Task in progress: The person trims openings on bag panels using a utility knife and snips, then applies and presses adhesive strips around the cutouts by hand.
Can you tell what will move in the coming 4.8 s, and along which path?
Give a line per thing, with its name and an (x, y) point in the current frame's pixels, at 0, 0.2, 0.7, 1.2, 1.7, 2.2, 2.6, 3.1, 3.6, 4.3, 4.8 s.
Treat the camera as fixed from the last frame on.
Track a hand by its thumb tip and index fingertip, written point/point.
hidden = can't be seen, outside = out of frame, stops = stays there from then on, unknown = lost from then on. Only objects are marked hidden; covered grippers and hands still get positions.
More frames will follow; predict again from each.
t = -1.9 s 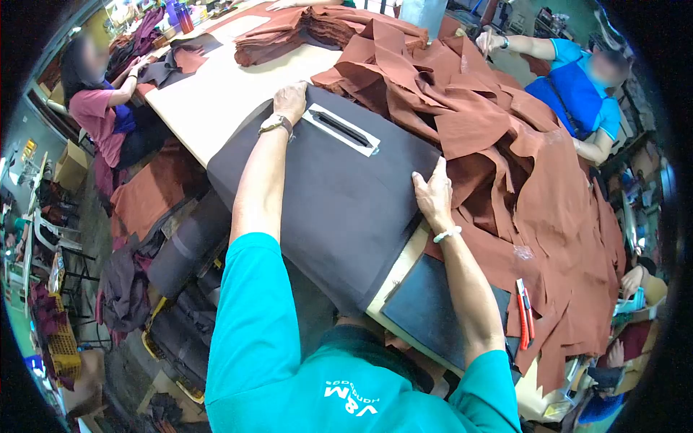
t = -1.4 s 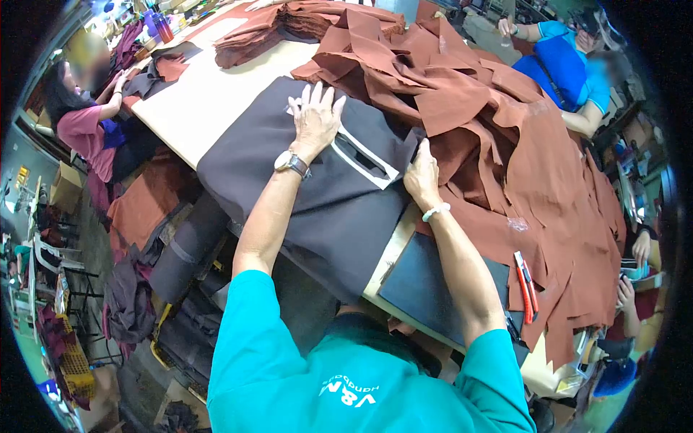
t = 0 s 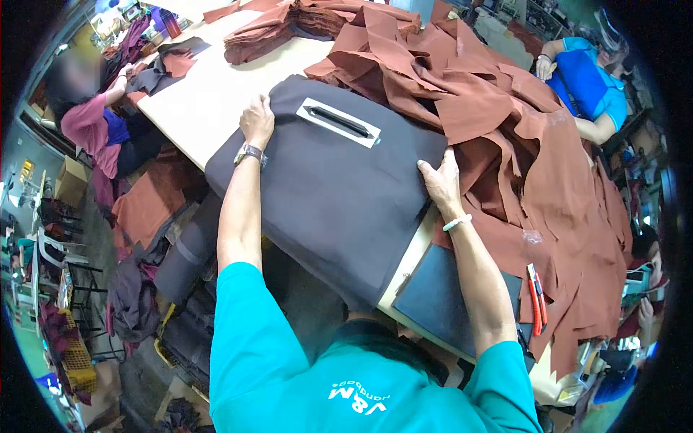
dark gray bag panel with white-framed slot: hidden hidden hidden hidden hidden outside outside outside outside (523, 340) (532, 322)
metal hammer: hidden hidden hidden hidden hidden (472, 220) (361, 204) (375, 214) stops
left hand: (266, 97)/(264, 101) (267, 96)/(263, 99) (284, 89)/(280, 79) (336, 119)/(348, 113) (337, 116)/(346, 114) (371, 164)/(361, 118) (332, 133)/(346, 118) (436, 222)/(431, 177) (489, 299)/(502, 265) (525, 343)/(528, 313) (494, 320)/(500, 298)
right hand: (421, 160)/(441, 142) (420, 161)/(440, 143) (417, 160)/(442, 140) (417, 160)/(438, 143) (426, 203)/(435, 161) (514, 187)/(529, 139) (400, 175)/(410, 149) (543, 400)/(552, 402) outside (462, 426)/(471, 415) (522, 319)/(514, 293)

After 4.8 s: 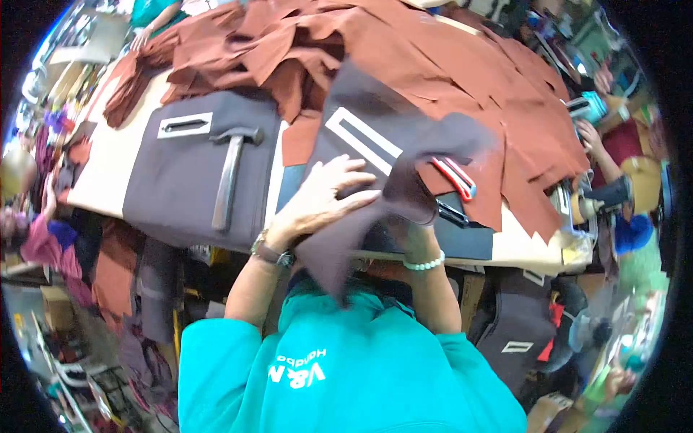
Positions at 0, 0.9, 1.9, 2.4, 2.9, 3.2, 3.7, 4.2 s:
dark gray bag panel with white-framed slot: (379, 173) (331, 164) (162, 269) (278, 216) (316, 202) (338, 202) (337, 201) (323, 200)
red utility knife: (455, 176) (455, 176) (455, 176) (455, 176) (455, 176) (455, 176) (442, 160) (417, 184)
left hand: (367, 200)/(369, 178) (355, 191)/(348, 157) (72, 314)/(73, 289) (372, 197)/(342, 166) (364, 232)/(341, 178) (382, 237)/(367, 202) (383, 235)/(360, 198) (380, 227)/(354, 195)
right hand: (405, 185)/(385, 166) (371, 179)/(355, 173) (265, 231)/(259, 203) (367, 190)/(367, 170) (398, 233)/(394, 180) (457, 246)/(449, 235) (458, 175)/(465, 160) (421, 208)/(422, 177)

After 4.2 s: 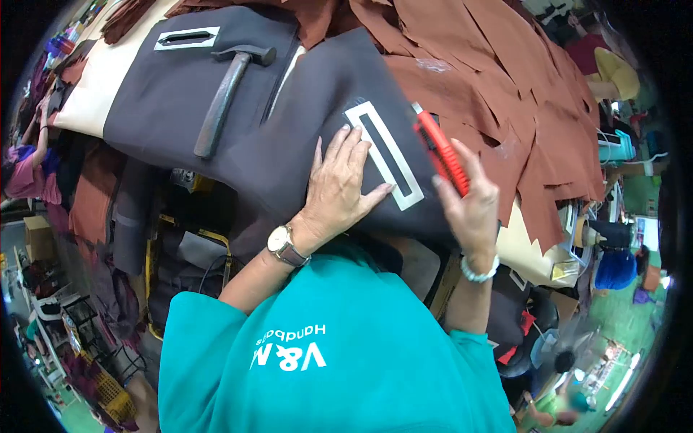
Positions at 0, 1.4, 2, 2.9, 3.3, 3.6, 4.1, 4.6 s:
dark gray bag panel with white-framed slot: (330, 141) hidden (326, 141) (377, 148) (363, 139) (346, 166) (343, 173) (352, 169)
red utility knife: (442, 150) (387, 134) (414, 182) (486, 140) (475, 135) stops
small black thread snips: (462, 187) (462, 187) (462, 187) (462, 187) (462, 187) (468, 169) (394, 169) (404, 170)
right hand: (442, 179)/(452, 146) (410, 160)/(397, 129) (435, 214)/(424, 176) (498, 157)/(494, 160) (468, 185)/(478, 178) (466, 178)/(471, 168) (406, 147)/(381, 138) (418, 152)/(405, 156)

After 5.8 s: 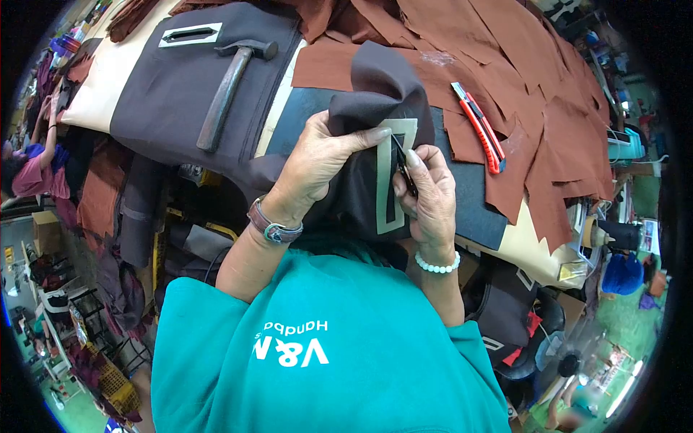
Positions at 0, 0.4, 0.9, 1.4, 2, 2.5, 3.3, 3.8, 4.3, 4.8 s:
dark gray bag panel with white-framed slot: (363, 162) (366, 163) (374, 176) (377, 176) (382, 181) (382, 198) (317, 153) (104, 157) (308, 89) (322, 111)
small black thread snips: (404, 166) (403, 184) (401, 184) (406, 177) (416, 193) (442, 131) (453, 147) (460, 152) (420, 176) (430, 169)
left hand: (382, 133)/(384, 118) (380, 125)/(383, 116) (387, 144)/(389, 133) (394, 143)/(395, 131) (412, 144)/(418, 136) (398, 144)/(407, 138) (357, 145)/(417, 75) unknown
right hand: (412, 154)/(413, 157) (417, 167)/(411, 175) (418, 173)/(412, 178) (415, 170)/(416, 175) (426, 182)/(421, 152) (420, 131)/(419, 128) (428, 145)/(432, 130) (463, 144)/(453, 126) (424, 156)/(404, 138) (443, 154)/(434, 165)

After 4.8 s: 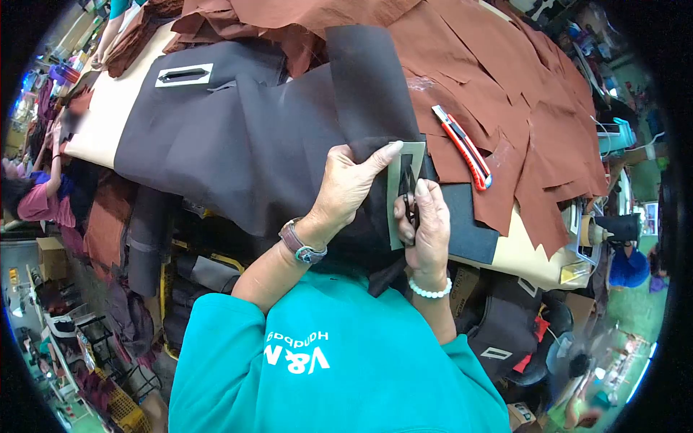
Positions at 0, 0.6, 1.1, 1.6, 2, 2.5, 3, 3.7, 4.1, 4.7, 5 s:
dark gray bag panel with white-framed slot: (309, 152) (301, 159) (322, 158) (320, 163) (319, 159) (319, 152) (292, 166) (285, 162) (287, 168) (283, 162) (280, 161)
small black thread snips: (410, 198) (418, 201) (402, 215) (403, 215) (405, 205) hidden hidden (465, 215) stops
left hand: (395, 146)/(402, 149) (401, 162)/(411, 161) (392, 158)/(399, 163) (396, 176)/(401, 181) (399, 180)/(400, 173) (397, 154)/(401, 153) (403, 168)/(411, 160) (380, 140)/(388, 133) (296, 139)/(291, 125) (370, 200)/(377, 193) (362, 198)/(370, 192)
right hand: (423, 181)/(416, 192) (423, 186)/(423, 195) (419, 208)/(408, 216) (424, 206)/(417, 214) (422, 204)/(420, 212) (459, 203)/(471, 194) (421, 188)/(418, 174) (403, 176)/(416, 149) (413, 205)/(422, 170) (400, 210)/(404, 189) (407, 228)/(409, 209)

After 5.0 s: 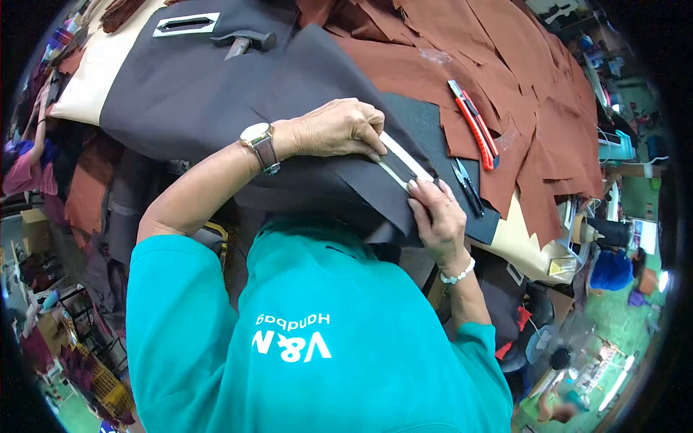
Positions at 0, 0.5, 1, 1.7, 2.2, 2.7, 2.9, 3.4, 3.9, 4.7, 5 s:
dark gray bag panel with white-framed slot: (287, 114) (280, 108) (275, 117) (282, 121) (295, 2) (412, 42) (402, 67) (394, 73) (396, 78) (386, 83) (390, 80)
left hand: (374, 161)/(382, 155) (369, 154)/(372, 148) (333, 126)/(332, 104) (322, 128)/(323, 93) (370, 47)/outside (373, 139)/(391, 124) (391, 144)/(389, 122) (372, 137)/(381, 127) (374, 138)/(378, 131) (320, 136)/(316, 123) (316, 142)/(313, 122)
right hand: (416, 197)/(422, 177) (381, 145)/(403, 110) (346, 119)/(366, 81) (351, 115)/(376, 61) outside (561, 179)/(586, 186) (439, 125)/(440, 109) (420, 151)/(422, 133) (390, 132)/(405, 95) (347, 129)/(362, 87) (343, 144)/(360, 89)

